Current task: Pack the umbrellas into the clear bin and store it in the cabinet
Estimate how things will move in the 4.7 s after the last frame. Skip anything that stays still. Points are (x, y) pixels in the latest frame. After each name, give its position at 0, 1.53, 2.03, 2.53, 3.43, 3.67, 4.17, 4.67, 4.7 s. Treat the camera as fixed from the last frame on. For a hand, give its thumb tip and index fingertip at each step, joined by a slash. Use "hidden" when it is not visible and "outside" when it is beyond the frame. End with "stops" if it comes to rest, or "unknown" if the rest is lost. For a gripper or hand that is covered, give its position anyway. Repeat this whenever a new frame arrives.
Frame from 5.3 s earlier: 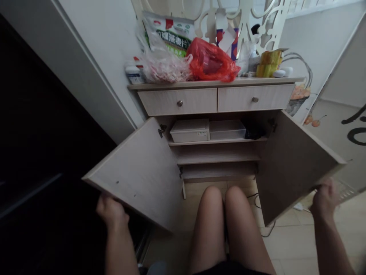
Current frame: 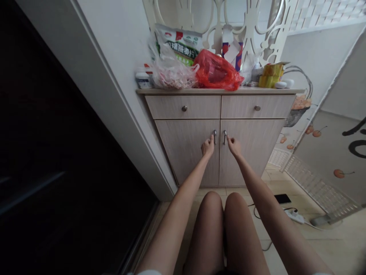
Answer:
left cabinet door: (191, 153) (165, 171) (137, 179) (130, 173) stops
right cabinet door: (249, 152) (274, 169) (289, 170) (306, 170) stops
clear plastic bin: hidden (229, 136) (229, 136) (229, 136) (228, 135) (228, 135) (228, 165) (225, 187) (225, 187)
left hand: (213, 137)/(214, 142) (154, 187)/(153, 185) (105, 194)/(105, 193) (138, 183)/(134, 176) (212, 138)/(214, 140) (213, 138)/(214, 139) (201, 176)/(204, 178) (197, 195)/(198, 192) (198, 195)/(197, 189)
right hand: (226, 136)/(227, 141) (286, 183)/(283, 183) unknown

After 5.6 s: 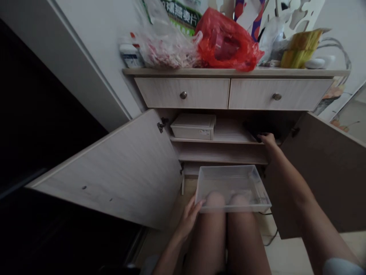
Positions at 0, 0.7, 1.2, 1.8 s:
blue plaid folded umbrella: (255, 131) (233, 183) (225, 179) (228, 178)
right hand: (258, 137)/(260, 136) (253, 187)/(246, 179) (247, 179)/(243, 176) (263, 139)/(266, 135)

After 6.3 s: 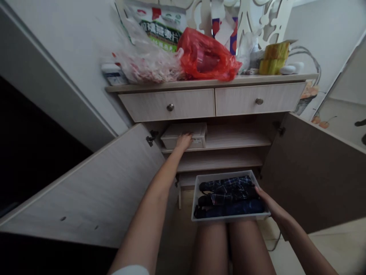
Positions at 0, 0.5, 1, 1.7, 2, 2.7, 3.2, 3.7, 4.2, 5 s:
clear plastic bin: (229, 197) (230, 197) (249, 177) (242, 172) (244, 172) (244, 172) hidden hidden hidden hidden
white box-shaped bin cover: (184, 136) (182, 143) (181, 151) (179, 170) (182, 175) (210, 176) (217, 145) (215, 139) (215, 135) (215, 130)
blue plaid folded umbrella: (226, 184) (227, 185) (248, 164) (239, 161) (242, 163) hidden hidden hidden hidden hidden
black checked folded umbrella: (228, 197) (228, 198) (246, 174) (240, 170) (242, 172) hidden hidden hidden hidden hidden
navy folded umbrella: (230, 209) (232, 210) (251, 186) (245, 180) (246, 182) hidden hidden hidden hidden hidden
right hand: (256, 186)/(247, 185) (256, 186)/(248, 185) (274, 176)/(264, 178) (265, 165)/(258, 163) (265, 165)/(258, 163) (245, 165)/(235, 167) (245, 133)/(230, 140) (245, 135)/(238, 134) (235, 138)/(235, 140) unknown

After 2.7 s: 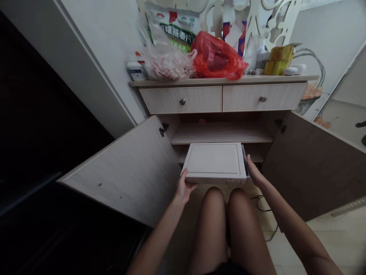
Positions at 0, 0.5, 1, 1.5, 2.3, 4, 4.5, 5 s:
left cabinet door: (129, 170) (129, 170) (129, 170) (129, 170) (129, 170) (164, 166) (191, 151) (190, 147)
right cabinet door: (315, 168) (315, 168) (315, 168) (315, 168) (315, 168) (280, 161) (255, 149) (255, 145)
white box-shaped bin cover: (214, 162) (220, 136) (218, 131) (218, 127) stops
left hand: (187, 170)/(190, 168) (199, 139)/(199, 142) (201, 138)/(194, 138) (204, 137)/(203, 139) (204, 129)/(204, 132) (155, 187)/(150, 185) (213, 149)/(213, 148) (217, 139)/(217, 139)
right hand: (245, 155)/(236, 158) (248, 128)/(233, 134) (247, 130)/(241, 130) (237, 133)/(238, 135) unknown

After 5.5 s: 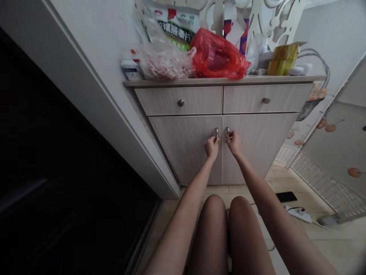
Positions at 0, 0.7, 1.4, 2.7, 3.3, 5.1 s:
left cabinet door: (189, 150) (190, 154) (190, 154) (189, 158) (169, 181) (110, 180)
right cabinet door: (257, 148) (257, 152) (257, 152) (259, 157) (278, 169) (297, 170)
left hand: (218, 139)/(218, 139) (214, 142)/(210, 134) (210, 149)/(212, 140) (211, 153)/(213, 154) (158, 193)/(160, 190) (203, 135)/(203, 127)
right hand: (226, 133)/(228, 136) (235, 138)/(234, 131) (241, 147)/(238, 135) (238, 148)/(238, 147) (294, 185)/(292, 179) (226, 131)/(227, 128)

